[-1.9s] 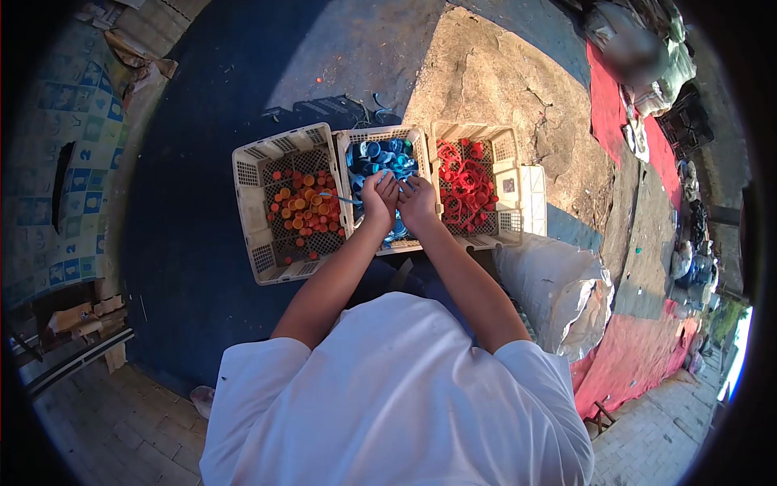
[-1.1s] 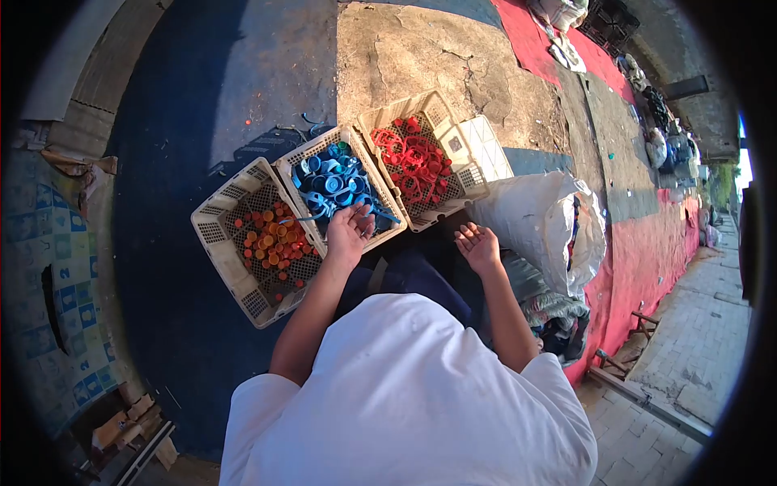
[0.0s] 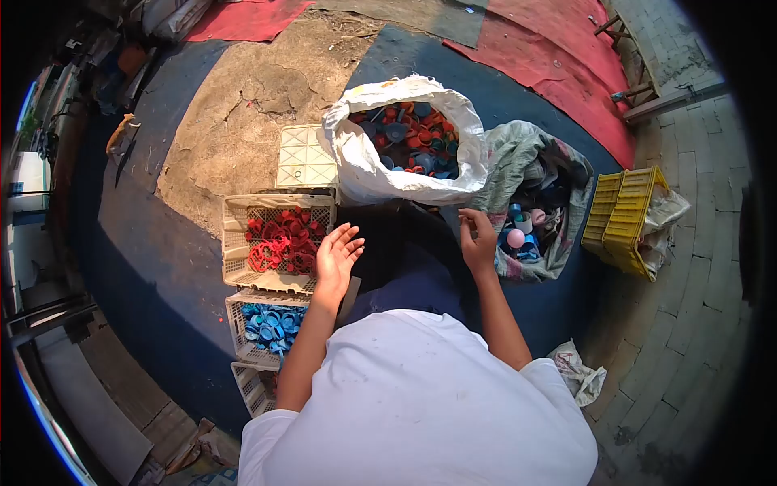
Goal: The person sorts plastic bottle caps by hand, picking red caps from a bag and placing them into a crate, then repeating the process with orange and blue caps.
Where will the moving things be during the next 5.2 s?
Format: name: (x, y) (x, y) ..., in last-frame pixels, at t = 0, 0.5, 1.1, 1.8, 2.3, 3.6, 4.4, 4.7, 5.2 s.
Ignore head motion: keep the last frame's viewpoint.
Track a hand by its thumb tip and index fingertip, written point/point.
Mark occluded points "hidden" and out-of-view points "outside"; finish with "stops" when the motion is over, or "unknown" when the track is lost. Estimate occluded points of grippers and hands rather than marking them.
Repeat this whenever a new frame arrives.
blue plastic cap with tear strip: hidden (401, 124) (405, 127) (395, 135) (370, 154) (381, 153) (373, 151) (373, 157) (367, 167)
blue plastic cap: hidden hidden hidden hidden (390, 165) (432, 116) (362, 168) (363, 175) (359, 185)
left hand: (332, 234)/(349, 226) (364, 176)/(378, 170) (380, 160)/(390, 153) (406, 125)/(403, 127) (352, 133)/(371, 135) (366, 133)/(383, 131) (344, 139)/(364, 127) (346, 147)/(365, 133) (340, 158)/(359, 144)
right hand: (465, 222)/(463, 213) (420, 143)/(416, 134) (409, 138)/(412, 133) (413, 147)/(407, 141) (401, 176)/(400, 166) (435, 125)/(446, 116) (398, 141)/(396, 136) (400, 143)/(401, 142) (406, 130)/(404, 139)

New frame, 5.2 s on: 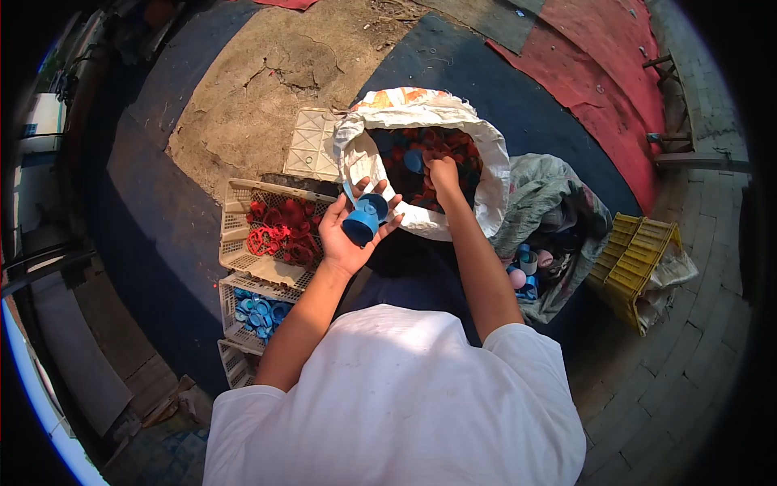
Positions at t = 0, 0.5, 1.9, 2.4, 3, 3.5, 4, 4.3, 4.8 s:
blue plastic cap with tear strip: (371, 208) (379, 197) hidden (366, 193) stops
blue plastic cap: (359, 227) (366, 216) hidden (354, 213) stops
blue plastic cap: (414, 162) (425, 160) hidden (381, 194) (389, 187) (382, 188) stops
blue plastic cap: hidden hidden hidden (416, 150) (359, 219) (355, 218) stops
left hand: (343, 194)/(367, 179) (350, 183)/(375, 164) unknown
right hand: (427, 153)/(422, 163) (446, 160)/(437, 168) (380, 145)/(383, 140) (413, 163)/(419, 161) (374, 244)/(368, 231) (437, 179)/(443, 167) (436, 194)/(442, 180) (440, 190)/(448, 176) (455, 170)/(458, 171)

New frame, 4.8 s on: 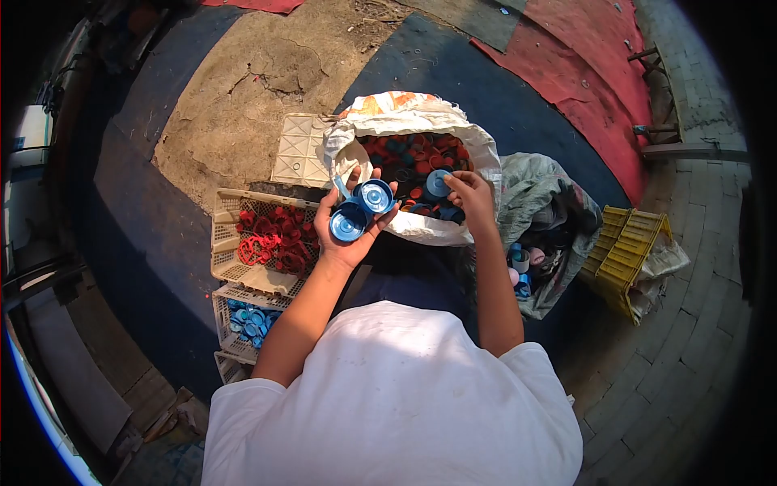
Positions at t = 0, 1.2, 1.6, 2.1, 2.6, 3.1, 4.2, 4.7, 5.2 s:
blue plastic cap with tear strip: (363, 198) (367, 187) (358, 176) (317, 187) (282, 251) (265, 328) (242, 385) (233, 369) hidden
blue plastic cap: (348, 219) (354, 219) (352, 208) (329, 215) (300, 268) (284, 337) (251, 385) (238, 368) hidden
blue plastic cap: (375, 196) (376, 181) (379, 168) (344, 176) (297, 235) (271, 314) (237, 376) (227, 365) hidden
blue plastic cap: (347, 225) (355, 219) (356, 212) (334, 220) (306, 270) (290, 338) (252, 384) (239, 367) hidden
blue plastic cap: (438, 183) (360, 214) (371, 208) (347, 217) (307, 273) (286, 349) (243, 393) (229, 374) hidden
left hand: (334, 186)/(360, 167) (340, 182)/(364, 162) (331, 176)/(351, 155) (291, 199)/(305, 168) (267, 267)/(268, 235) (260, 336)/(254, 314) (233, 393)/(230, 380) (221, 377)/(222, 364) (223, 377)/(225, 364)
right hand: (447, 175)/(450, 175) (380, 229)/(395, 187) (413, 172)/(382, 141) (375, 170)/(342, 151) (315, 229)/(287, 212) (278, 315)/(259, 300) (232, 373)/(229, 368) (223, 359)/(225, 350) (224, 356)/(227, 346)

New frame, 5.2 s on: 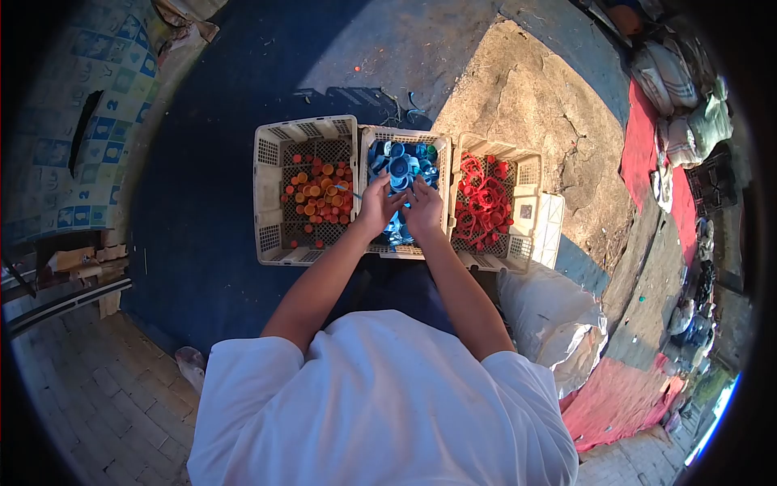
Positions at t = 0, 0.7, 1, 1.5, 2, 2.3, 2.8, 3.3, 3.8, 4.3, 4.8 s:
blue plastic cap: hidden hidden hidden hidden (562, 377) (564, 374) (567, 369) (588, 366) (585, 344) (584, 342) (584, 349)
left hand: (386, 174)/(392, 170) (371, 212)/(386, 214) (390, 219)/(405, 222) (461, 252)/(468, 256) (571, 347)/(568, 349) (581, 365)/(577, 368) (582, 363)/(576, 354) (596, 353)/(590, 356) (598, 335)/(593, 341) (598, 334)/(592, 339) (597, 343)/(592, 348)
right hand: (423, 184)/(418, 176) (453, 248)/(443, 243) (477, 308)/(471, 299) (508, 373)/(506, 364) (557, 381)/(561, 379) (544, 361)/(552, 358) (565, 367)/(574, 368) (583, 376)/(600, 373) (565, 325)/(565, 323) (566, 352)/(564, 347) (562, 364)/(563, 359)

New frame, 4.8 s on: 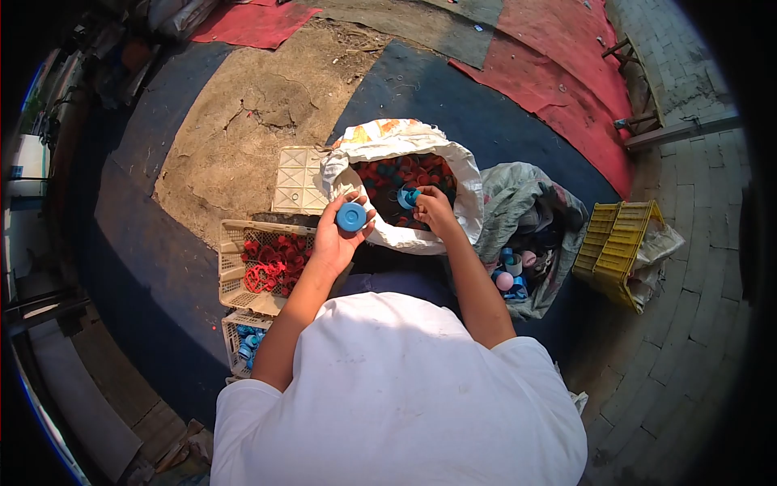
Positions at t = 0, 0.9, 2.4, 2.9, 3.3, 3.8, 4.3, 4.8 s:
blue plastic cap: (351, 217) (367, 195) (360, 202) (348, 216) (338, 229) (342, 234) (345, 231) (358, 227)
blue plastic cap: (407, 198) (376, 190) (362, 189) (349, 203) (338, 218) (343, 222) (346, 219) (359, 216)
small teal cap: (414, 194) (381, 200) (347, 222) (334, 234) (325, 249) (330, 252) (331, 250) (344, 246)
blue plastic cap with tear strip: hidden hidden hidden hidden hidden hidden (420, 172) (419, 203)
left hand: (338, 197)/(354, 194) (351, 167)/(379, 165) (335, 183)/(360, 168) (325, 197)/(347, 182) (310, 214)/(332, 198) (314, 219)/(337, 203) (316, 214)/(345, 201) (332, 211)/(361, 197)
right hand: (415, 198)/(415, 191) (377, 214)/(378, 178) (425, 208)/(429, 196) (416, 164)/(421, 151) (407, 147)/(413, 137) (409, 145)/(412, 132) (423, 175)/(426, 170) (428, 205)/(420, 188)

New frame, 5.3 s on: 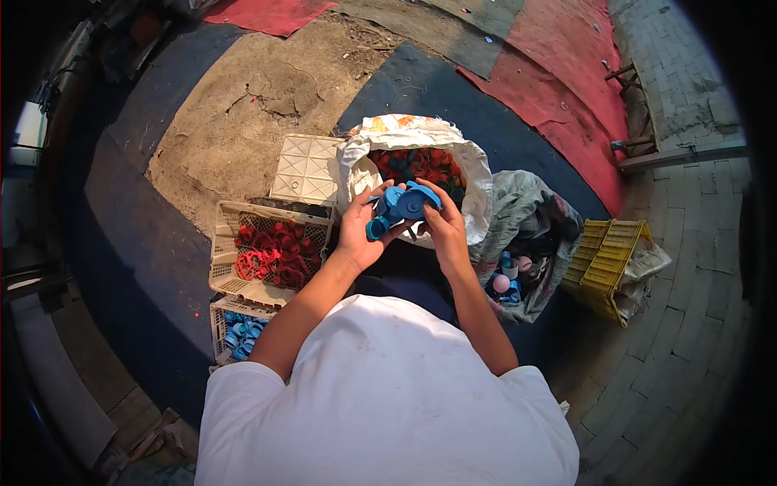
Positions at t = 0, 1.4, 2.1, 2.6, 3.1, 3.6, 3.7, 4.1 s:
blue plastic cap: (388, 210) (370, 212) (358, 213) (370, 210) (392, 195) (394, 193) (397, 191) (414, 185)
blue plastic cap: (393, 198) (375, 199) (359, 206) (365, 203) (394, 190) (396, 188) (400, 186) (417, 179)
small teal cap: (376, 228) (359, 228) hidden hidden hidden hidden hidden hidden
blue plastic cap with tear strip: (415, 203) (409, 188) (380, 191) (383, 187) (403, 175) (404, 174) (409, 172) (430, 168)
left hand: (367, 187)/(391, 183) (354, 188)/(371, 179) (345, 183)/(375, 177) (350, 182)/(374, 175) (372, 169)/(389, 156) (381, 169)/(389, 160) (392, 170)/(393, 160) (420, 163)/(417, 152)
right hand: (427, 203)/(421, 182) (411, 196)/(416, 172) (376, 245)/(363, 195) (358, 230)/(386, 177) (438, 177)/(422, 155) (420, 173)/(420, 157) (418, 179)/(424, 156) (431, 184)/(446, 164)

